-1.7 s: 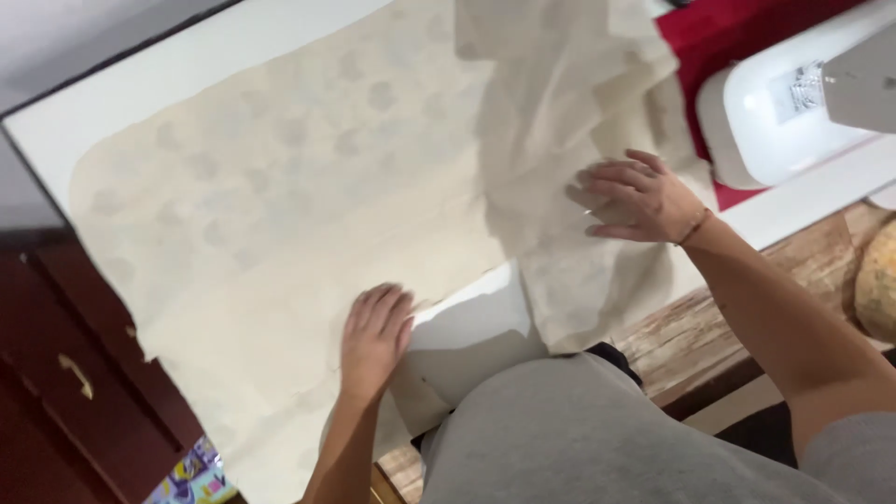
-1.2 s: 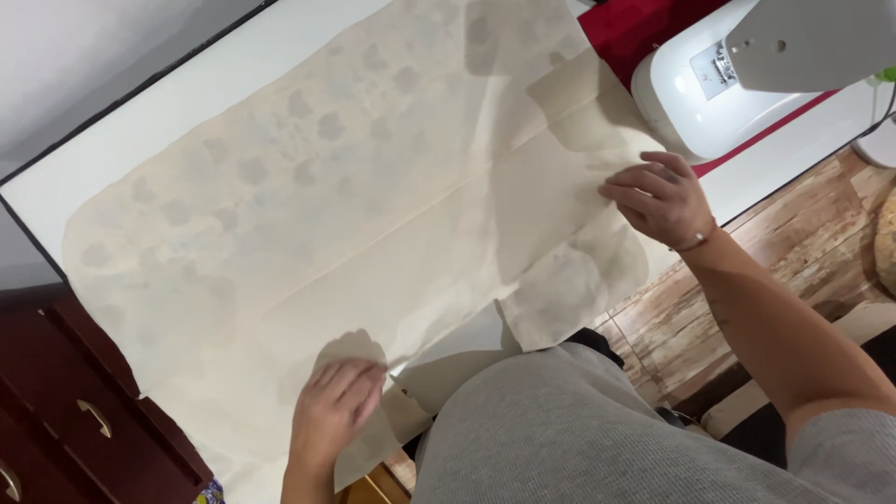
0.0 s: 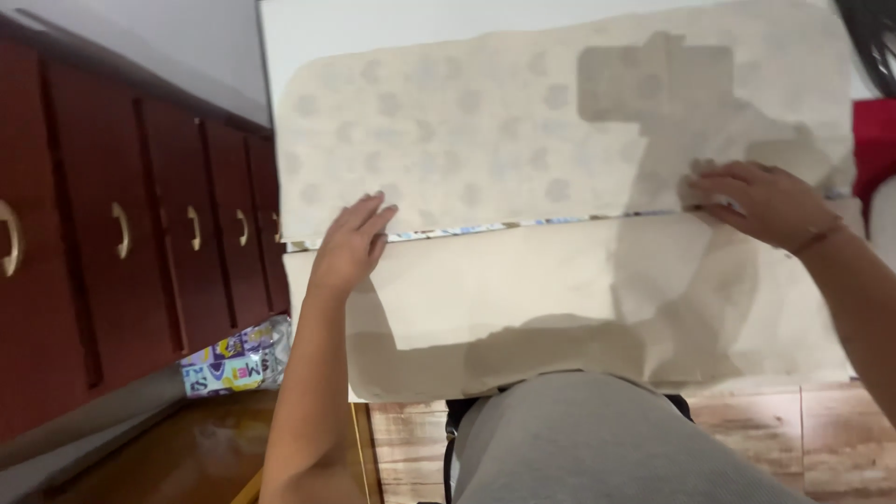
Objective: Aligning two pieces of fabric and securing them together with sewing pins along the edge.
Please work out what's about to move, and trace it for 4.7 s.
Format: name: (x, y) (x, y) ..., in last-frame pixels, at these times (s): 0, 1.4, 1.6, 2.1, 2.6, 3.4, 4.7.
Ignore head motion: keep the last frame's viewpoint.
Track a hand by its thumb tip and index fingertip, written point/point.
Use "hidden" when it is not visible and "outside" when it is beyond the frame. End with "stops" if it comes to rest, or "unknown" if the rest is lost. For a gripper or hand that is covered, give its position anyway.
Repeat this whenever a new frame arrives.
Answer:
cream fabric with patterned lining: (560, 217) (570, 217) (552, 209) (544, 209) (557, 209) (543, 203) (558, 194)
left hand: (381, 231)/(392, 208) (374, 230)/(372, 210) (328, 180)/(331, 155) (299, 110)/(281, 103) (310, 92)/(297, 112) (300, 108)/(290, 107) (290, 114)/(280, 114)
right hand: (706, 207)/(691, 182) (728, 205)/(720, 194) (755, 136)/(757, 120) (799, 32)/outside (796, 35)/(814, 32) (801, 24)/(820, 27) unknown

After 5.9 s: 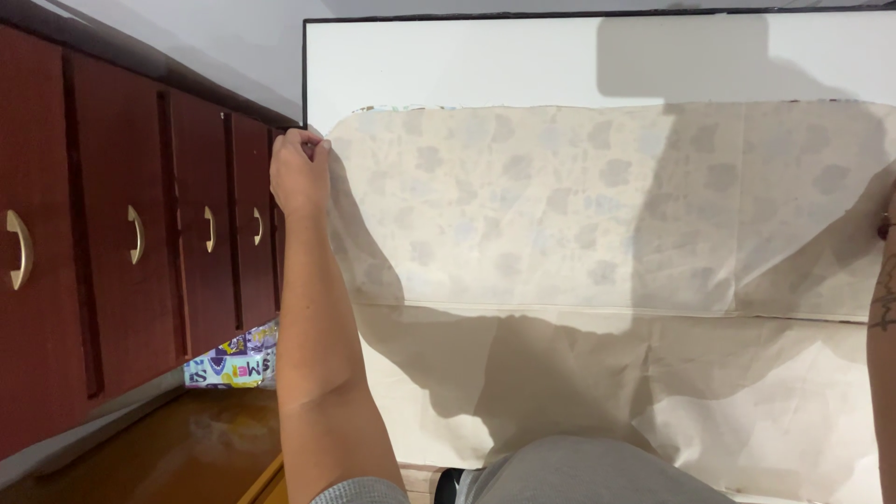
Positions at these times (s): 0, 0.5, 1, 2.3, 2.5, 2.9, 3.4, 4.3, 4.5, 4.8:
left hand: (327, 144)/(319, 145) (319, 142)/(314, 143) (416, 156)/(415, 145) (542, 302)/(566, 271) (539, 296)/(563, 273) (538, 297)/(565, 276) (541, 309)/(566, 274) (556, 298)/(567, 284) (560, 303)/(566, 285) (562, 295)/(564, 290)

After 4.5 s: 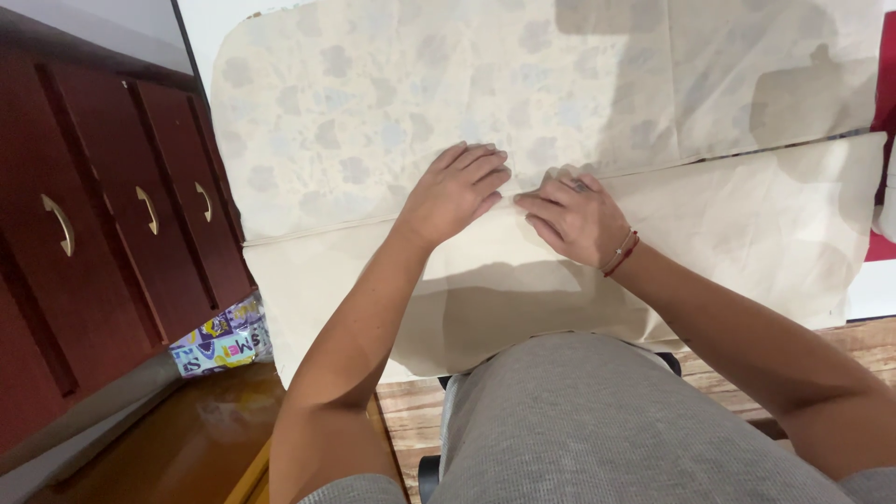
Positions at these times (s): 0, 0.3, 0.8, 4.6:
cream fabric with patterned lining: (546, 179) (547, 178) (547, 176) (503, 171)
left hand: (501, 195)/(503, 175) (502, 188)/(503, 182) (494, 187)/(505, 183) (457, 141)/(441, 86)
right hand: (526, 215)/(522, 208) (535, 195)/(529, 186) (537, 192)/(520, 192) (569, 129)/(563, 90)

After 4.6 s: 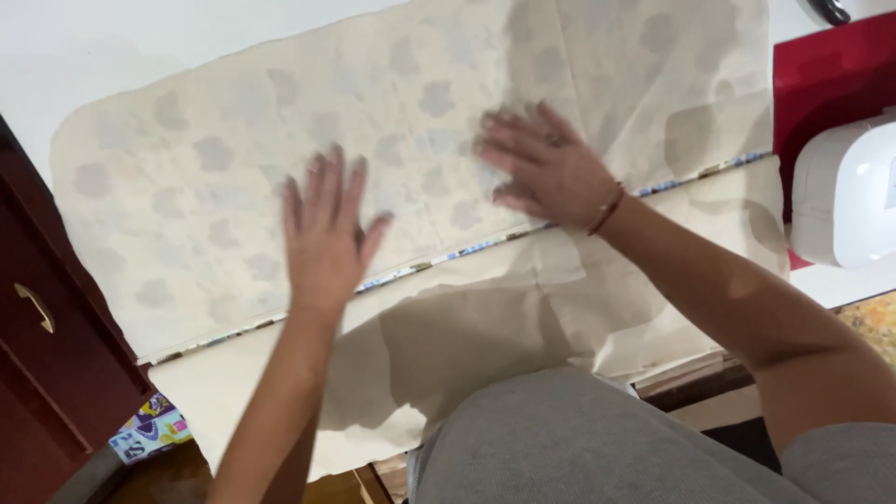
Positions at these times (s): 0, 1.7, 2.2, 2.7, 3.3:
cream fabric with patterned lining: (434, 224) (462, 235) (462, 235) (462, 235) (473, 245)
left hand: (378, 211)/(350, 159) (185, 249)/(134, 219) (187, 250)/(137, 218) (357, 488)/(345, 451) (311, 487)/(314, 469)

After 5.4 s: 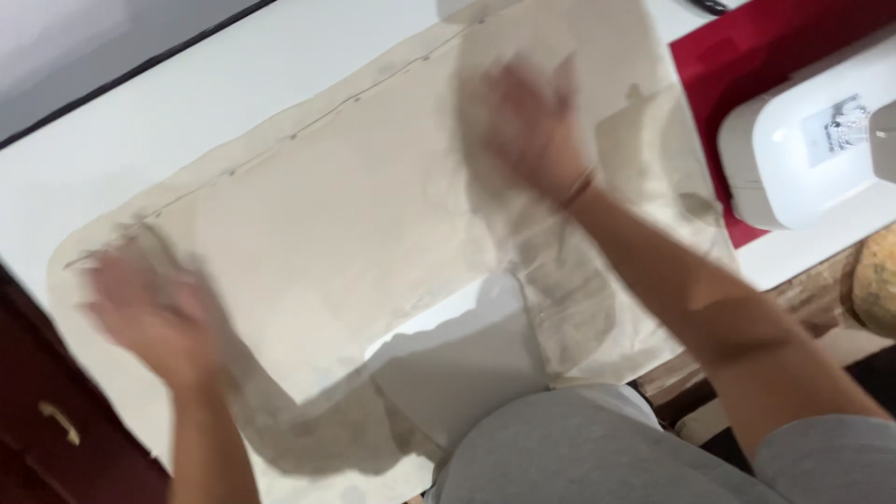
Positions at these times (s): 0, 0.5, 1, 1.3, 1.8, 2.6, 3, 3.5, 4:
cream fabric with patterned lining: (399, 231) (413, 232) (392, 256) (404, 277) stops
left hand: (136, 290)/(123, 257) (320, 297)/(275, 259) (220, 326)/(163, 305) (217, 326)/(158, 307) (167, 323)/(103, 321) (159, 298)/(97, 294) (162, 298)/(98, 292) (351, 214)/(306, 175) (350, 205)/(315, 160)
right hand: (510, 106)/(499, 75) (500, 186)/(500, 124) (569, 114)/(593, 48) (566, 113)/(590, 48) (565, 114)/(592, 51) (565, 113)/(587, 49) (565, 116)/(587, 51) (442, 162)/(427, 110) (374, 191)/(347, 141)

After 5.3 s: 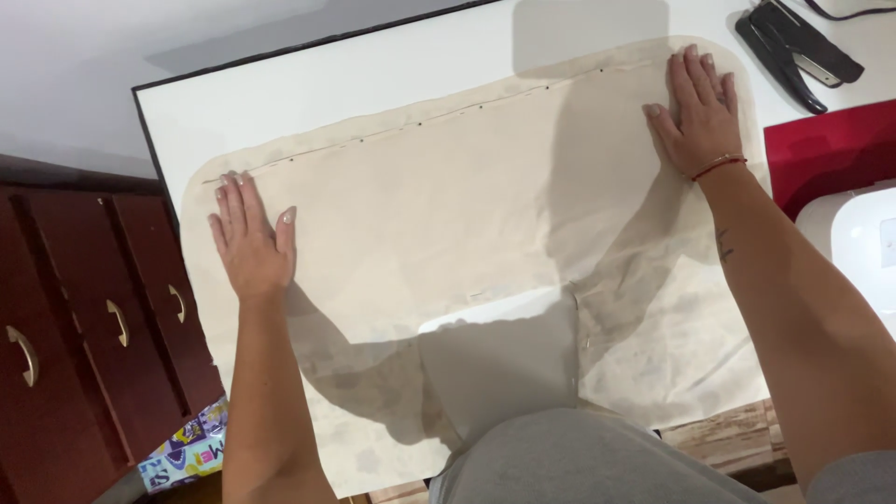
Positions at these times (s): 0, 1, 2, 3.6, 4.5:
left hand: (287, 207)/(240, 174) (257, 208)/(212, 183) (259, 206)/(214, 180) (328, 259)/(284, 232) (316, 265)/(269, 243)
right hand: (652, 106)/(673, 55) (650, 108)/(685, 56) (650, 105)/(686, 53) (647, 103)/(678, 50) (307, 240)/(269, 233)

